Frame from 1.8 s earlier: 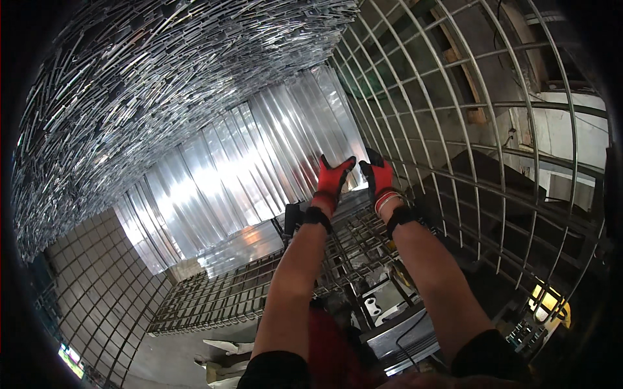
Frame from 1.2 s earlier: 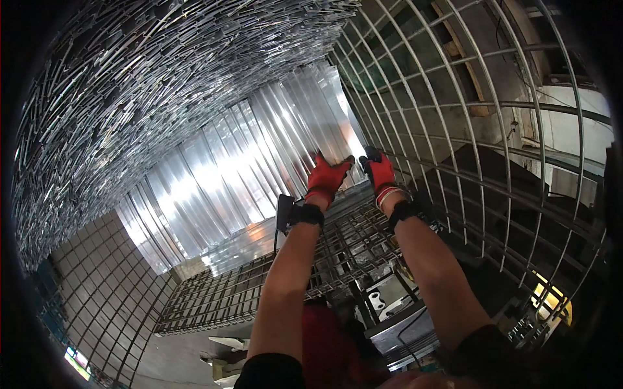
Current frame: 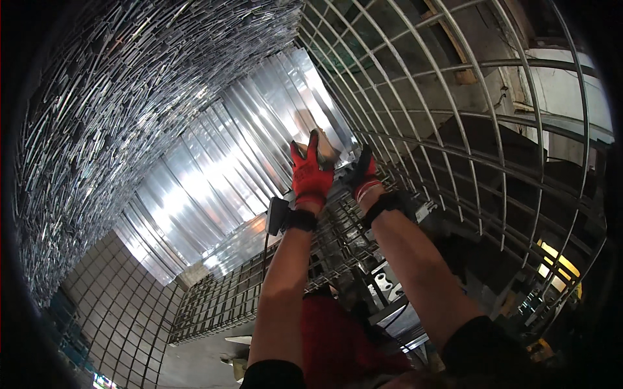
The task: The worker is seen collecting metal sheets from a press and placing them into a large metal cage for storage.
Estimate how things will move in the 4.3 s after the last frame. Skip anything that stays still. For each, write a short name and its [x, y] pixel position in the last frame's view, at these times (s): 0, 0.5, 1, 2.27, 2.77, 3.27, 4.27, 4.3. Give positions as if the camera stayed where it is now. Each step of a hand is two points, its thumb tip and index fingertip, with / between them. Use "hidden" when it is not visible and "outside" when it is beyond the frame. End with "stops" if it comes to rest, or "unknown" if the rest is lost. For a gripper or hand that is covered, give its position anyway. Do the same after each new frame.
stack of shiny metal strips: [308, 109] [313, 108] [308, 109] [337, 95] [325, 95] hidden hidden hidden
left hand: [330, 166]/[314, 134] [321, 167]/[296, 142] [315, 160]/[282, 144] [331, 156]/[315, 130] [344, 160]/[320, 130] [338, 237]/[318, 205] [323, 282]/[314, 260] [323, 282]/[314, 260]
right hand: [368, 141]/[349, 141] [356, 151]/[360, 142] [352, 147]/[343, 152] [354, 150]/[346, 158] [349, 154]/[341, 156] [359, 143]/[352, 147] [364, 135]/[381, 135] [363, 133]/[379, 133]

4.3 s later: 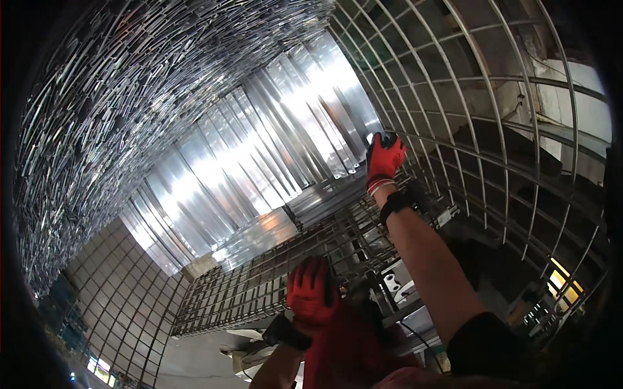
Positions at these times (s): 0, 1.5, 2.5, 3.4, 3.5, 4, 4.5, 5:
left hand: [334, 285]/[325, 262] [336, 287]/[327, 263] [331, 279]/[320, 262] [327, 298]/[307, 282] [315, 346]/[302, 334] [264, 374]/[262, 364] outside/[249, 380] outside
right hand: [377, 135]/[392, 134] [308, 87]/[329, 70] [253, 231]/[257, 201] outside outside outside outside outside

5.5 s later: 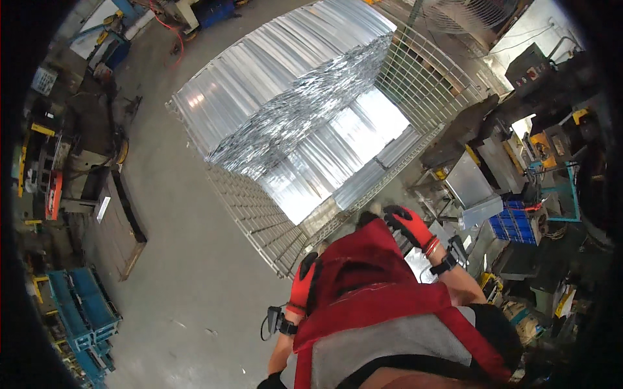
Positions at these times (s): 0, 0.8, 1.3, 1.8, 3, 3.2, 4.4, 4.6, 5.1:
long shiny metal strip: hidden hidden hidden hidden hidden [380, 124] [386, 111] [386, 109] [384, 117]
left hand: [315, 267]/[313, 256] [368, 144]/[364, 145] [369, 140]/[369, 143] [379, 137]/[379, 141] [379, 132]/[372, 120] [377, 143]/[369, 139] [385, 132]/[387, 135] [387, 148]/[389, 150] [385, 166]/[383, 169]
right hand: [394, 217]/[389, 211] [398, 114]/[394, 118] [391, 140]/[387, 151] [392, 136]/[393, 140] [382, 121]/[388, 112] [398, 136]/[402, 136] [406, 126]/[406, 127] [405, 123]/[405, 125] [409, 132]/[409, 133]

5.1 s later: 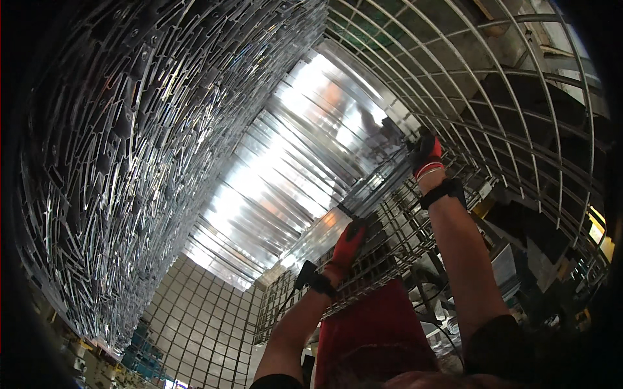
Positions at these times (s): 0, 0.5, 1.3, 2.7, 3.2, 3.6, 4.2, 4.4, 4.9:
left hand: [362, 230]/[361, 222] [361, 230]/[362, 225] [353, 227]/[357, 222] [352, 150]/[323, 128] [360, 167]/[337, 143] [363, 168]/[341, 143] [350, 147]/[329, 118] [351, 154]/[325, 129] [356, 156]/[319, 141]
right hand: [422, 129]/[421, 127] [415, 133]/[413, 128] [348, 114]/[363, 88] [402, 146]/[404, 140] [387, 154]/[383, 156] [392, 157]/[387, 156] [381, 162]/[375, 161] [391, 162]/[389, 163] [382, 147]/[403, 131]

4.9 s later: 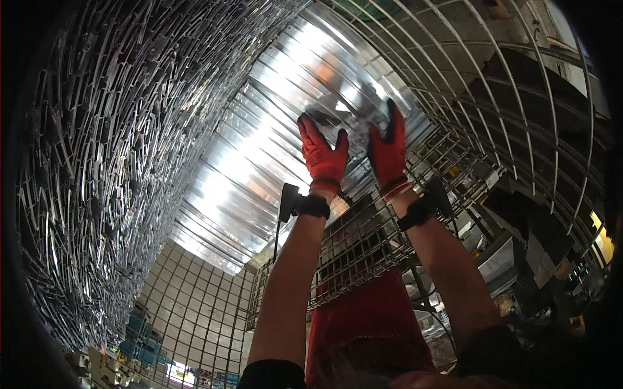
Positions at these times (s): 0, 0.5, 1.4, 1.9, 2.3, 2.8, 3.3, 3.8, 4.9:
long shiny metal strip: hidden hidden hidden [311, 106] [317, 102] [300, 133] [296, 138] hidden hidden
left hand: [345, 134]/[303, 117] [329, 145]/[297, 123] [343, 131]/[320, 121] [336, 144]/[323, 129] [350, 125]/[345, 126] [324, 159]/[321, 166] [332, 137]/[322, 149] [332, 144]/[319, 141] [350, 137]/[344, 123]
right hand: [375, 124]/[398, 108] [301, 132]/[308, 98] [384, 125]/[381, 126] [364, 160]/[362, 148] [383, 144]/[378, 145] [392, 163]/[395, 143] [426, 165]/[431, 144] [433, 180]/[437, 161] [355, 136]/[364, 114]

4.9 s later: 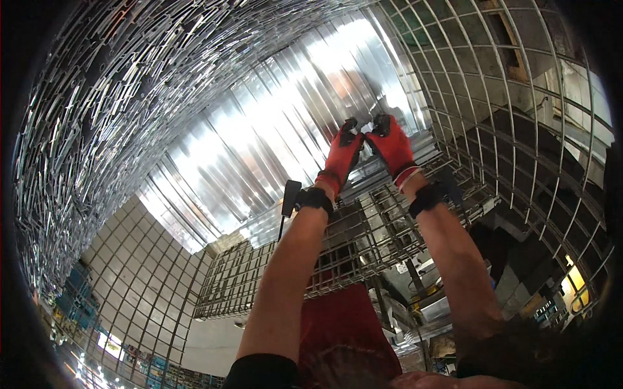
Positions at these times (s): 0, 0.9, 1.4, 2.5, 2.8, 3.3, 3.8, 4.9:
long shiny metal strip: [349, 88] [337, 95] [349, 98] [286, 118] [306, 115] hidden hidden hidden
left hand: [361, 136]/[356, 122] [356, 140]/[349, 120] [343, 118]/[341, 119] [309, 140]/[304, 147] [337, 141]/[323, 135] [366, 129]/[356, 98] [367, 148]/[351, 118] [311, 203]/[302, 188]
right hand: [366, 136]/[379, 119] [377, 149]/[376, 150] [390, 154]/[383, 153] [436, 178]/[443, 160] [452, 201]/[460, 185] [437, 199]/[444, 182] [414, 192]/[421, 174] [353, 69]/[360, 42]

